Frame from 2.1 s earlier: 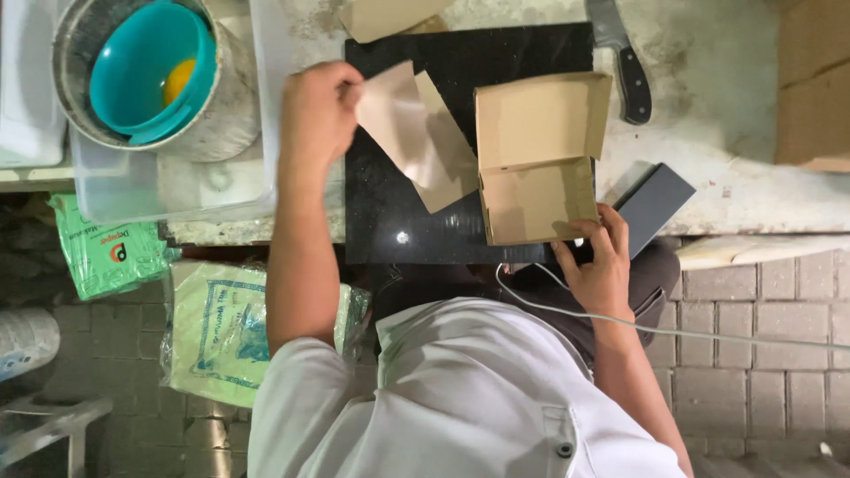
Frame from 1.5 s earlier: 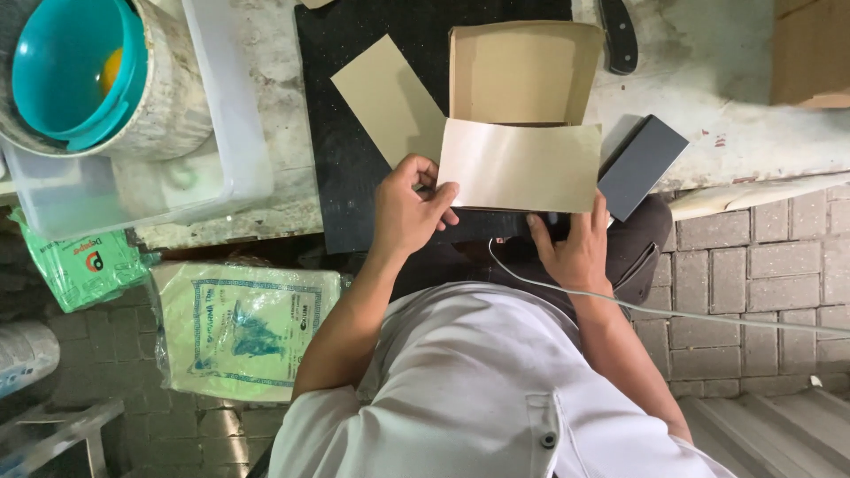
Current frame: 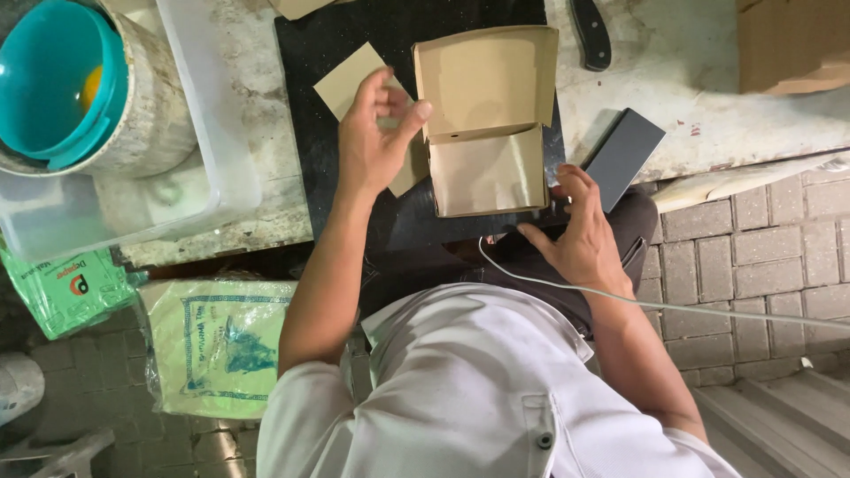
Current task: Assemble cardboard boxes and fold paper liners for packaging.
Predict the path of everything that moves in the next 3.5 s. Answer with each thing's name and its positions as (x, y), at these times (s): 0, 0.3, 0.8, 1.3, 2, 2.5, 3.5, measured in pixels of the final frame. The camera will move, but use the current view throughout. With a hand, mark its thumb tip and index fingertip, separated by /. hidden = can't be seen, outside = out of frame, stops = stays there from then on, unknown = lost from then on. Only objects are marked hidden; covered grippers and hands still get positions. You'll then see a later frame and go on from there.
brown cardboard box: (486, 130) (502, 160) (492, 169) (493, 158) (496, 132) outside outside
left hand: (428, 108)/(395, 83) (435, 146)/(457, 103) (473, 219)/(477, 177) (470, 201)/(484, 183) (479, 204)/(480, 176) (441, 181)/(413, 149) (442, 179)/(431, 160)
right hand: (522, 230)/(559, 179) (532, 208)/(576, 172) (527, 203)/(568, 178) (528, 205)/(577, 176) (555, 165)/(569, 137) outside outside

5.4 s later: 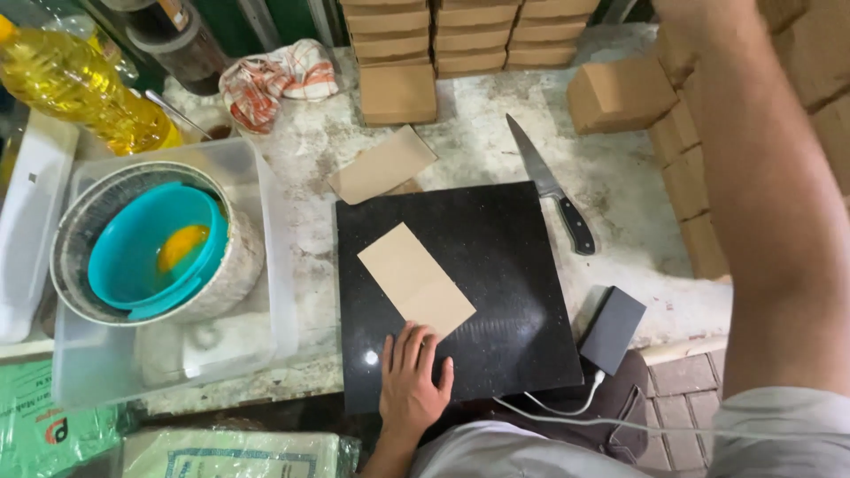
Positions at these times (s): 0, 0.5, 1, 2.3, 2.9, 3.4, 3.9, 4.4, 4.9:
brown cardboard box: hidden hidden outside (524, 312) (513, 306) (509, 303) (510, 302) (510, 286) (513, 301)
small brown paper liner: (416, 281) (416, 281) (416, 281) (416, 281) (416, 281) (411, 298) (392, 391) (522, 342) (525, 348)
left hand: (449, 359)/(437, 338) (451, 359)/(439, 345) (445, 360)/(435, 341) (493, 267)/(476, 228) (444, 233)/(429, 216) (455, 408)/(424, 344) (351, 419)/(344, 419) (455, 340)/(441, 339) (465, 357)/(465, 330)

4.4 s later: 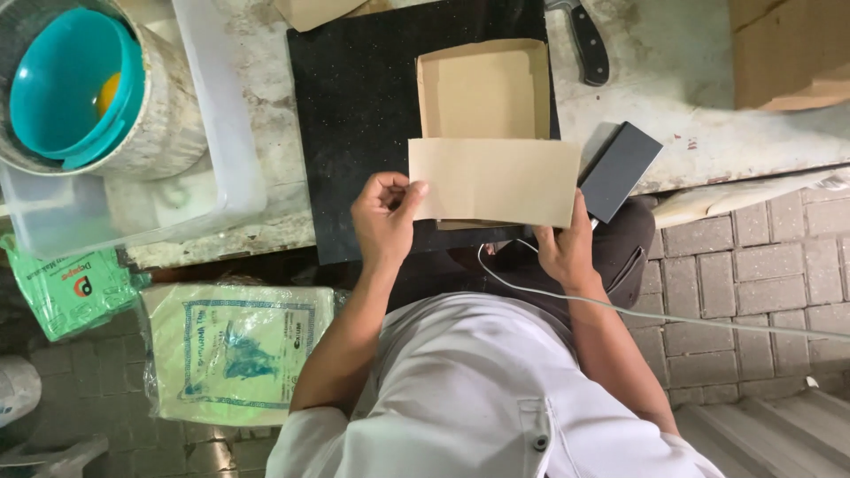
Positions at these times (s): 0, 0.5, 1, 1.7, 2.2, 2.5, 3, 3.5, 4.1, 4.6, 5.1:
brown cardboard box: (486, 119) (487, 137) (475, 151) (472, 153) (493, 164) (495, 188) (485, 181) (502, 143) outside outside outside
small brown paper liner: (493, 181) (496, 188) (482, 197) (489, 196) (489, 196) hidden hidden hidden hidden hidden hidden
left hand: (423, 185)/(409, 186) (434, 203)/(431, 172) (467, 225)/(438, 228) (428, 178)/(400, 165) (425, 168)/(421, 119) (435, 215)/(465, 205) (467, 234)/(459, 205) (475, 239)/(467, 203) (457, 206)/(435, 175) stops
right hand: (546, 214)/(552, 184) (532, 221)/(534, 192) (501, 237)/(525, 203) (507, 234)/(533, 200) (526, 226)/(599, 181) (526, 219)/(594, 178) (535, 232)/(569, 188) (550, 153)/(570, 134) outside outside outside

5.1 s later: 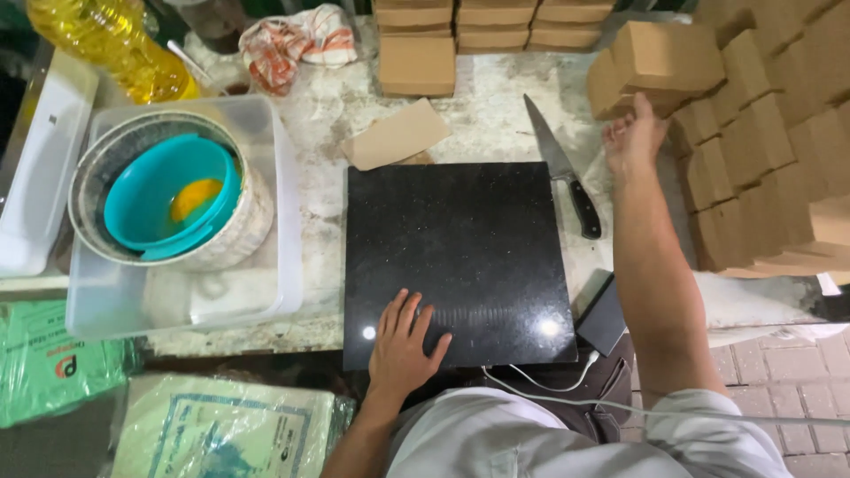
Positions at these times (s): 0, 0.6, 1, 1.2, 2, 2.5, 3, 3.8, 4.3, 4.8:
brown cardboard box: (417, 65) (417, 65) (417, 65) (421, 58) (462, 55) (497, 236) (508, 252) (503, 242) (486, 220) (483, 257)
small brown paper liner: (394, 134) (394, 134) (394, 134) (394, 134) (394, 134) (394, 134) (394, 134) (410, 157) (505, 292) (517, 273)
left hand: (449, 335)/(431, 309) (431, 281)/(416, 263) (410, 126)/(395, 97) (405, 95)/(412, 62) (422, 27)/(411, 16) (472, 137)/(436, 165) (451, 146)/(467, 162) (361, 159)/(370, 169) (469, 258)/(476, 248) (472, 251)/(482, 239)
right hand: (638, 96)/(645, 103) (506, 273)/(504, 261) (501, 276)/(501, 273) (504, 273)/(504, 270) (505, 276)/(506, 270) (588, 281)/(561, 241) (548, 277)/(548, 254) (535, 273)/(539, 251) (519, 283)/(522, 262) (550, 273)/(533, 262)

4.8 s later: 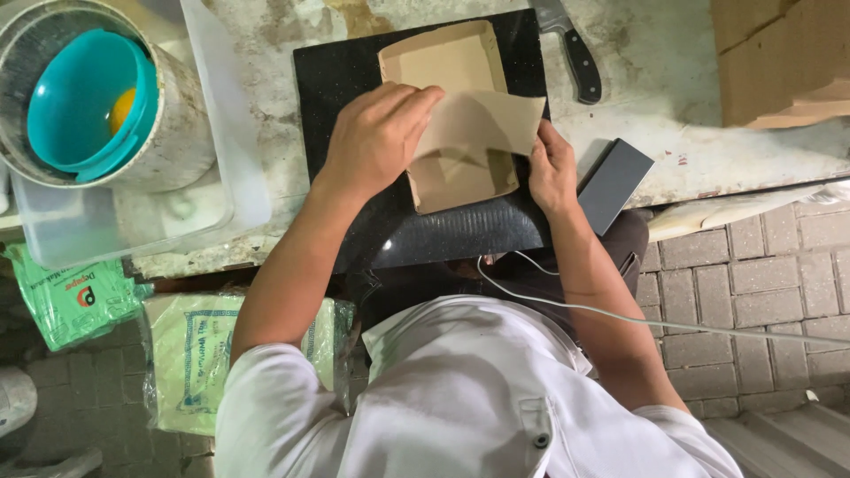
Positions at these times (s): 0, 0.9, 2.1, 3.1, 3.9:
brown cardboard box: (452, 119) (446, 121) (466, 170) (457, 162) outside
small brown paper liner: (478, 123) (462, 163) (469, 202) hidden hidden
left hand: (430, 108)/(442, 92) (469, 227)/(447, 199) (401, 185)/(420, 152) (440, 217)/(431, 188) (447, 231)/(423, 193)
right hand: (538, 134)/(518, 124) (489, 190)/(505, 173) (536, 179)/(551, 126) (501, 169)/(516, 139) outside

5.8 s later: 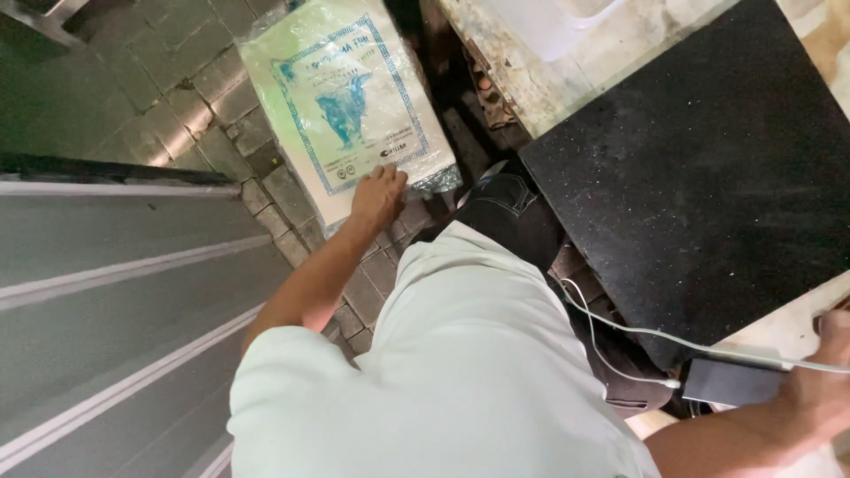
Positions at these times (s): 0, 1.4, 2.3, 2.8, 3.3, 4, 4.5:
large brown paper sheet: hidden hidden hidden hidden (418, 122) (522, 159) (798, 106)
left hand: (400, 202)/(400, 178) (384, 178)/(375, 150) (385, 169)/(378, 167) (408, 192)/(395, 191) (361, 111)/(334, 134) (362, 131)/(333, 136) unknown
right hand: (835, 316)/(821, 348) (669, 230)/(681, 220) (672, 236)/(686, 222) (676, 235)/(692, 223) (679, 241)/(696, 226) (694, 252)/(712, 238) (795, 294)/(837, 270)

